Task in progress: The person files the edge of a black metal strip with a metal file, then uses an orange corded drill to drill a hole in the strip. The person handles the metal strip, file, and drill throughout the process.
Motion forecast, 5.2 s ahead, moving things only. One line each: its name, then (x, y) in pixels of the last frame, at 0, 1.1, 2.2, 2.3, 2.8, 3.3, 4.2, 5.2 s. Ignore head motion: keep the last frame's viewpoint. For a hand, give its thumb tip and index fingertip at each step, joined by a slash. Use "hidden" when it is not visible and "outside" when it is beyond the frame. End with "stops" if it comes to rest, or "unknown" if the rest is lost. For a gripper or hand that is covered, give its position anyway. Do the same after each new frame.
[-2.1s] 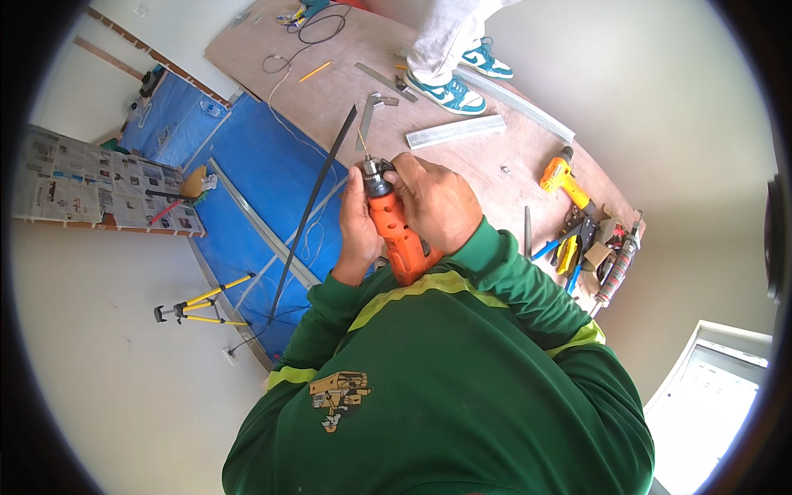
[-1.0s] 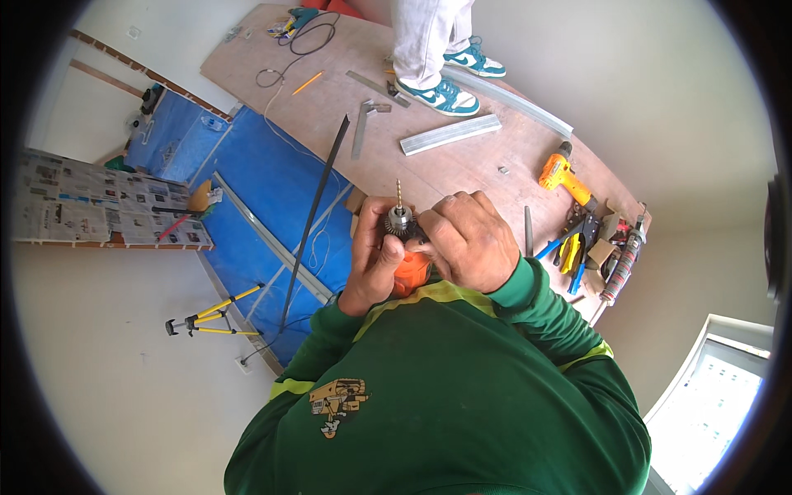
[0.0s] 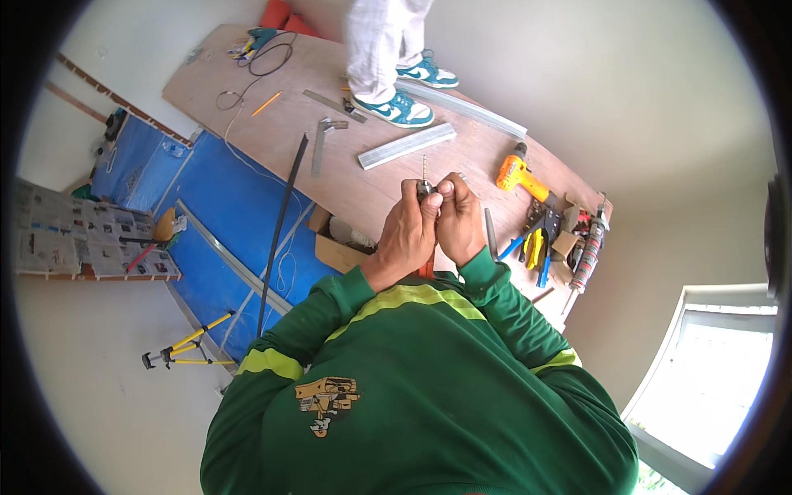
orange corded drill: (427, 247) (364, 242) (357, 283) (356, 280) (360, 267) (358, 260) (376, 247) (372, 246)
small metal chuck key: (437, 189) (434, 169) (396, 216) (394, 214) (362, 204) (333, 194) (361, 168) (356, 168)
left hand: (437, 196)/(426, 192) (317, 149)/(361, 165) (281, 222)/(328, 214) (282, 220)/(329, 212) (289, 201)/(327, 198) (290, 199)/(334, 181) (315, 174)/(355, 154) (317, 169)/(353, 154)
right hand: (440, 180)/(437, 196) (446, 166)/(430, 180) (405, 212)/(391, 234) (404, 212)/(387, 232) (376, 211)/(369, 200) (352, 214)/(332, 185) (369, 182)/(366, 174) (367, 173)/(355, 165)

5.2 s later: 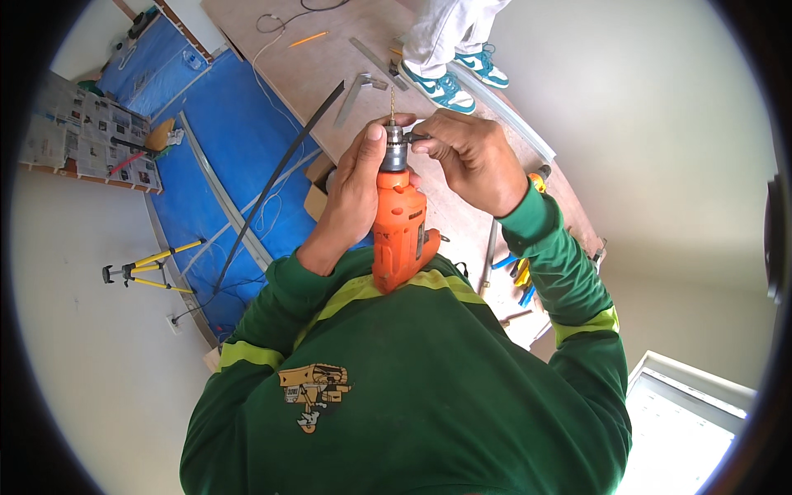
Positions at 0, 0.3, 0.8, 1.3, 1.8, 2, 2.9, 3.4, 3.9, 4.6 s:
orange corded drill: (398, 223) (401, 224) (407, 242) (380, 261) (374, 223) (409, 197) (396, 164) stops
small metal chuck key: (415, 137) (416, 139) (425, 158) (468, 135) (462, 199) (466, 259) (389, 223) hidden hidden hidden
left hand: (374, 123)/(410, 121) (377, 124)/(413, 124) (379, 146)/(417, 140) (324, 184)/(346, 180) (315, 178)/(322, 190) (376, 151)/(378, 164) (320, 219)/(316, 205) (236, 349)/(234, 345) (209, 284)/(211, 280) (170, 282)/(174, 277)
right hand: (424, 146)/(414, 134) (419, 144)/(419, 149) (421, 165)/(415, 178) (462, 153)/(458, 161) (462, 204)/(459, 206) (470, 264)/(466, 264) (390, 226)/(394, 229) (290, 236)/(297, 239) (262, 194)/(265, 195) (252, 137)/(254, 139)

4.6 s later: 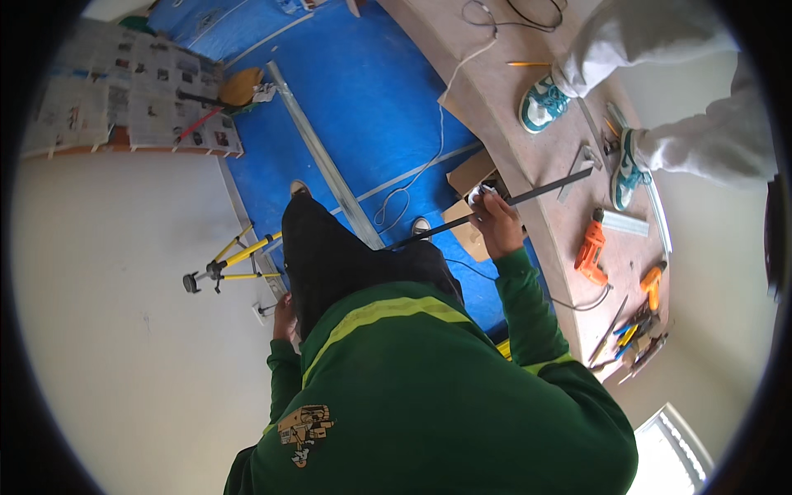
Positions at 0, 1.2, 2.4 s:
left hand: (291, 297)/(293, 288) (233, 160)/(238, 160) (220, 51)/(226, 56)
right hand: (488, 195)/(481, 191) (331, 60)/(329, 64) outside

